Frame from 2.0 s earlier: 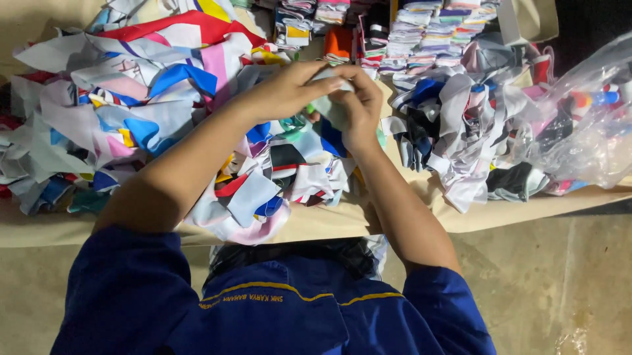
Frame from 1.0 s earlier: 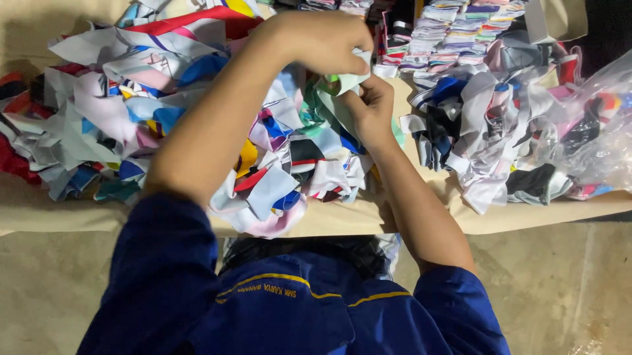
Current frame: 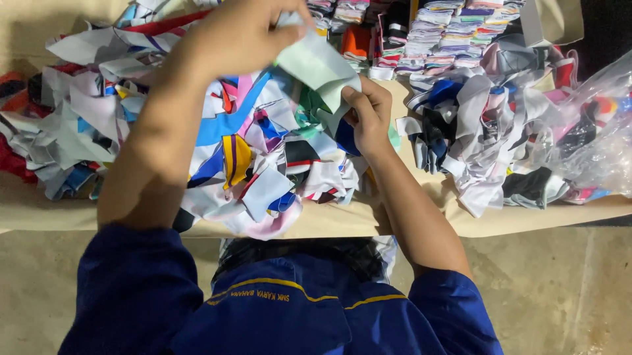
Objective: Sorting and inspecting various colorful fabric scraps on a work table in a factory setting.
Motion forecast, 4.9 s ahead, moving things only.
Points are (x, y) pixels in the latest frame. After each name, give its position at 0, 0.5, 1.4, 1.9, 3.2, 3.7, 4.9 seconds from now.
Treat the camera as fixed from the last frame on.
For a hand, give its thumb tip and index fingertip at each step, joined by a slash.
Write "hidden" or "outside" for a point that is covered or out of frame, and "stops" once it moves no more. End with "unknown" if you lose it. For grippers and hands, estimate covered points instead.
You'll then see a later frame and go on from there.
green and black fabric strip with pale backing: (318, 71) (305, 82) (289, 60) (292, 60) (302, 90) (306, 96) (326, 84)
left hand: (299, 31)/(309, 29) (279, 64)/(285, 61) (229, 40)/(189, 15) (224, 38)/(161, 4) (309, 100)/(301, 96) (308, 100)/(296, 97) (301, 94)/(301, 80)
right hand: (347, 89)/(351, 111) (351, 78)/(357, 106) (383, 82)/(386, 108) (389, 81)/(391, 105) (302, 110)/(309, 92) (329, 95)/(329, 93) (387, 68)/(381, 67)

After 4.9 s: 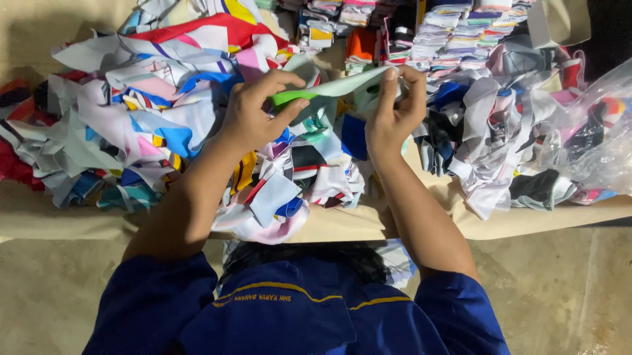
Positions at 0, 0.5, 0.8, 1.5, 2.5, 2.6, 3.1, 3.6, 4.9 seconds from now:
green and black fabric strip with pale backing: (334, 89) (304, 87) (307, 90) (316, 93) (319, 96) (316, 94) (322, 95) (315, 93) (319, 105)
left hand: (309, 99)/(308, 85) (286, 97)/(288, 39) (293, 95)/(298, 49) (317, 113)/(320, 67) (310, 106)/(324, 83) (305, 99)/(322, 89) (300, 100)/(307, 72) (296, 82)/(298, 82) (300, 97)/(317, 92)
right hand: (394, 73)/(389, 71) (322, 107)/(322, 109) (304, 124)/(313, 121) (334, 100)/(336, 110) (333, 99)/(333, 112) (330, 99)/(332, 113) (360, 74)/(355, 71) (334, 111)/(323, 78) (332, 103)/(322, 109)

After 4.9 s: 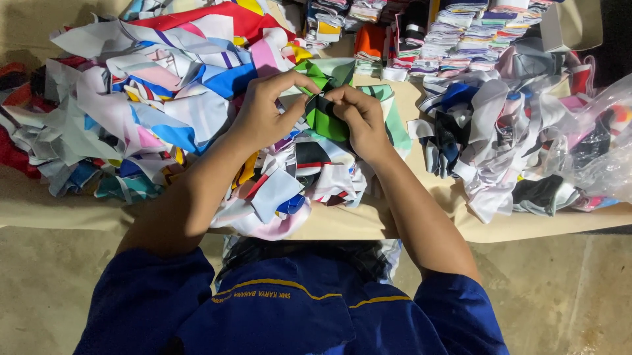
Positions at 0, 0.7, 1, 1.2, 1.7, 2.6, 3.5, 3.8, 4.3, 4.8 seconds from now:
left hand: (305, 94)/(322, 89) (312, 95)/(322, 89) (313, 88)/(319, 87) (309, 90)/(313, 85) (312, 95)/(303, 88) (308, 99)/(314, 94) (324, 109)/(328, 95) (325, 111)/(326, 97) (321, 102)/(323, 98) (316, 97)/(316, 96)
right hand: (337, 101)/(326, 106) (320, 113)/(322, 105) (325, 108)/(324, 101) (337, 110)/(335, 104) (337, 107)/(326, 97) (323, 100)/(324, 113) (332, 97)/(345, 134) (329, 98)/(343, 136) (326, 100)/(343, 134) (318, 107)/(329, 129)

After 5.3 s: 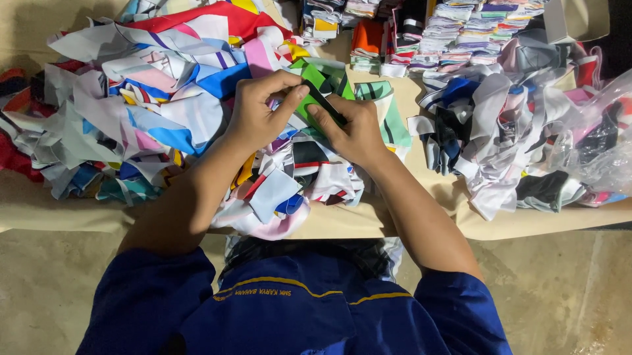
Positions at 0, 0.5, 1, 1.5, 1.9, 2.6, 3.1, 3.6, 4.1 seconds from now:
green and black fabric strip with pale backing: (317, 100) (313, 100) (304, 93) (289, 88) (287, 87) (281, 80) (279, 78) (280, 77) (290, 77)
left hand: (304, 87)/(308, 92) (294, 79)/(304, 73) (279, 69)/(281, 65) (243, 52)/(244, 49) (238, 50)/(237, 48) (221, 43)/(224, 42) (220, 43)/(220, 39) (229, 44)/(232, 43) (218, 42)/(219, 38)
right hand: (313, 107)/(323, 126) (314, 109)/(333, 122) (316, 110)/(337, 121) (321, 109)/(337, 109) (325, 113)/(355, 124) (327, 108)/(352, 124) (324, 104)/(352, 121) (329, 106)/(343, 111) (346, 87)/(356, 108)

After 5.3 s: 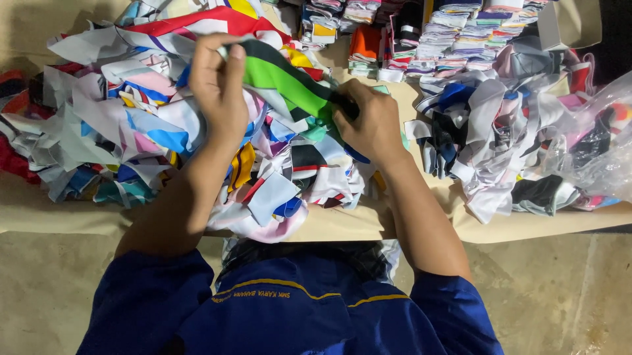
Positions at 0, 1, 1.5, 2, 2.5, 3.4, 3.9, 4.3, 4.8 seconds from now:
green and black fabric strip with pale backing: (286, 82) (308, 108) (311, 107) (309, 110) (310, 112) (308, 117) (307, 115) (313, 111) (311, 109)
left hand: (239, 51)/(242, 47) (296, 94)/(303, 93) (296, 94)/(303, 94) (297, 92)/(302, 92) (295, 91)/(301, 91) (300, 94)/(304, 92) (300, 95)/(297, 90) (300, 93)/(311, 92) (306, 98)/(319, 95)
right hand: (339, 115)/(340, 97) (311, 113)/(317, 99) (316, 108)/(328, 112) (315, 114)/(320, 113) (318, 115)/(318, 115) (313, 116)/(318, 114) (312, 121)/(320, 123) (324, 109)/(323, 102) (317, 112)/(314, 91)

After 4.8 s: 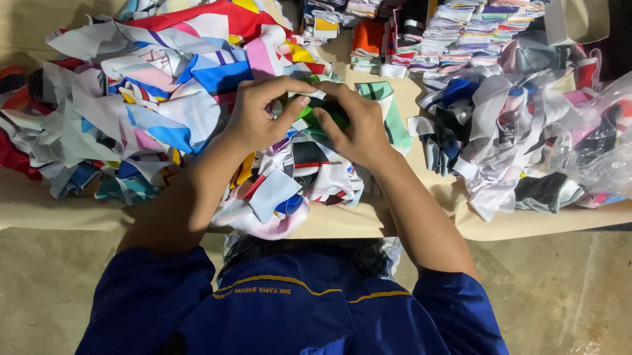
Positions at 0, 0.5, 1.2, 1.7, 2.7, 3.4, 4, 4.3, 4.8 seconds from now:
right hand: (318, 108)/(315, 86) (323, 102)/(326, 102) (317, 103)/(320, 98) (319, 101)/(326, 96) (324, 101)/(324, 100) (321, 104)/(324, 100) (324, 103)/(322, 107) (323, 102)/(326, 110) (320, 102)/(319, 105)

